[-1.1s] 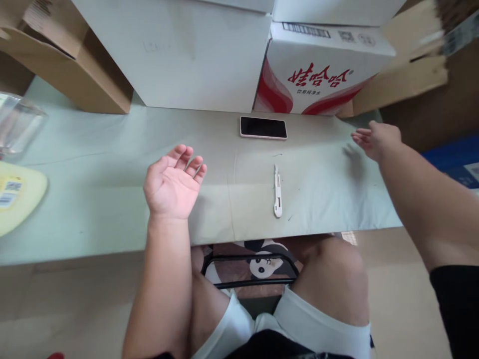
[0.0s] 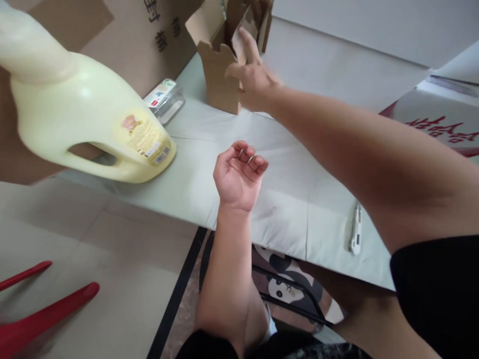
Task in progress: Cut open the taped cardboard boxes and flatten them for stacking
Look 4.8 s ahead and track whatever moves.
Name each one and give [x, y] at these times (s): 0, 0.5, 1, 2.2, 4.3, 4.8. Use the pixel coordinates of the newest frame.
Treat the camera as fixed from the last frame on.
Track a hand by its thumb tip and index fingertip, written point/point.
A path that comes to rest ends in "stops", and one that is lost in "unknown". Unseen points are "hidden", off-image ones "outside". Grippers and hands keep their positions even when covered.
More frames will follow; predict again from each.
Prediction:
brown cardboard box with torn flaps: [223, 60] [249, 111] [332, 198] [327, 208] [305, 191] [314, 188]
left hand: [231, 143]/[241, 149] [211, 154]/[214, 163] [285, 146]/[311, 165] [331, 170]/[328, 171] [311, 173]/[316, 170] [301, 163]/[301, 160]
right hand: [243, 99]/[229, 86] [293, 151]/[277, 155] [396, 231]/[398, 220] unknown

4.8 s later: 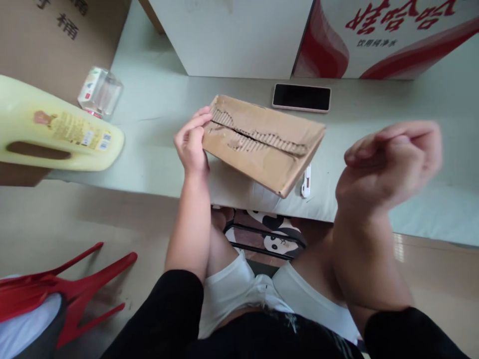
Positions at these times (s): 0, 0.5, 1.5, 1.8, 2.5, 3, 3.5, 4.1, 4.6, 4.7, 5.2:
brown cardboard box with torn flaps: [262, 145] [249, 90] [262, 119] [260, 120] [261, 119] [261, 119] [258, 118] [260, 116] [259, 116] [258, 117] [262, 117]
white utility knife: [307, 182] [307, 182] [307, 182] [307, 182] [307, 182] [307, 160] [306, 149] [376, 138] [324, 176] [321, 176] [323, 183]
left hand: [197, 120]/[207, 117] [192, 124]/[203, 127] [228, 137]/[224, 130] [255, 181]/[256, 148] [259, 178]/[260, 157] [260, 180]/[259, 156] [256, 175]/[241, 137] [260, 176]/[244, 140] [263, 177]/[248, 144] stops
right hand: [380, 143]/[365, 151] [265, 179]/[262, 153] [295, 163]/[286, 157] [291, 167]/[283, 158] [305, 164]/[312, 157] [302, 165]/[305, 164] [302, 161]/[306, 144] [338, 159]/[349, 123] [295, 169]/[291, 160] [292, 169]/[289, 159] [295, 173]/[288, 172]

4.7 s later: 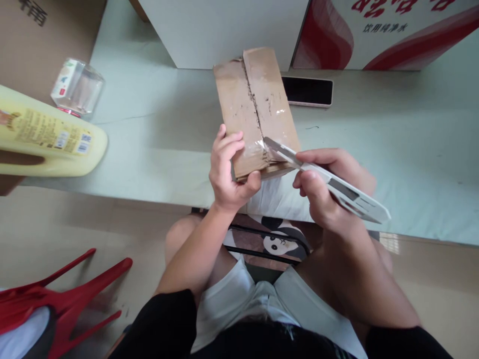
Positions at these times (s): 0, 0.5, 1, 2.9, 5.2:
brown cardboard box with torn flaps: [256, 113] [260, 113] [260, 108] [273, 124] [236, 119]
white utility knife: [333, 183] [336, 192] [375, 188] hidden [309, 150]
left hand: [263, 182]/[244, 146] [260, 184]/[243, 144] [237, 170]/[215, 141] [220, 140]/[222, 149] [149, 127]/[172, 113]
right hand: [298, 174]/[293, 162] [302, 180]/[291, 177] [350, 175]/[336, 169] [283, 178]/[290, 174] [312, 148]/[314, 159]

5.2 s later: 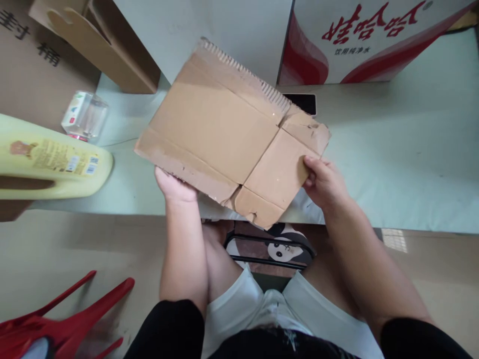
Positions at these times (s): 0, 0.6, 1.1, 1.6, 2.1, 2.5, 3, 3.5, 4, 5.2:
brown cardboard box with torn flaps: [234, 135] [242, 136] outside outside hidden hidden hidden hidden hidden hidden
brown cardboard box with shiny tape: [105, 45] [105, 45] [105, 45] [105, 45] [105, 45] [105, 45] [98, 51] [229, 166] [249, 165] [250, 169]
left hand: [156, 147]/[176, 134] [169, 146]/[174, 145] [178, 142]/[182, 147] [187, 140]/[192, 145] [160, 145]/[168, 147] [122, 154]/[130, 157] [113, 155]/[121, 159] [82, 171]/[106, 164] [157, 158]/[196, 157] [196, 157]/[202, 150]
right hand: [303, 155]/[306, 165] [293, 187]/[296, 185] outside outside/[473, 68] [367, 86]/[366, 85] [177, 94]/[169, 90] [97, 66]/[103, 76] [263, 158]/[271, 159] [295, 175]/[292, 172] [297, 201]/[287, 166]

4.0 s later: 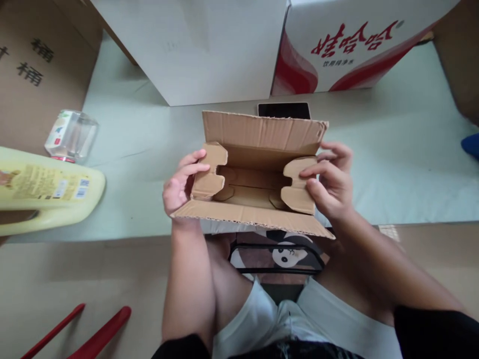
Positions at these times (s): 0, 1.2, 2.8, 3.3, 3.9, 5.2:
brown cardboard box with shiny tape: [256, 175] [257, 179] [250, 119] [265, 152] [252, 159] [251, 158]
left hand: [165, 177]/[204, 172] [205, 173]/[209, 164] [203, 159]/[237, 172] [241, 176]/[240, 193] [237, 188]/[235, 163] [233, 176]/[232, 163]
right hand: [305, 182]/[300, 179] [311, 209]/[295, 173] [291, 190]/[290, 153] [309, 185]/[298, 170] [292, 196]/[279, 181] [298, 177]/[299, 171]

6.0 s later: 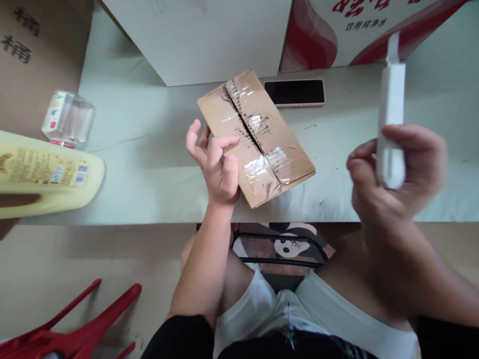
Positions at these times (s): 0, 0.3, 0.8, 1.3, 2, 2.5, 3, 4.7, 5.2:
brown cardboard box with shiny tape: [256, 138] [250, 128] [256, 125] [255, 125] [258, 125] [260, 125] [231, 138] [227, 128] [250, 149]
white utility knife: [391, 118] [368, 138] [333, 167] [332, 184] [332, 183] [353, 185] [389, 180] [306, 138] hidden
left hand: [229, 162]/[232, 147] [233, 158]/[233, 140] [268, 186]/[271, 149] [262, 179]/[274, 161] [262, 175]/[272, 159] [263, 184]/[263, 144] [193, 186]/[203, 164] [174, 152]/[208, 124] [181, 153]/[211, 136]

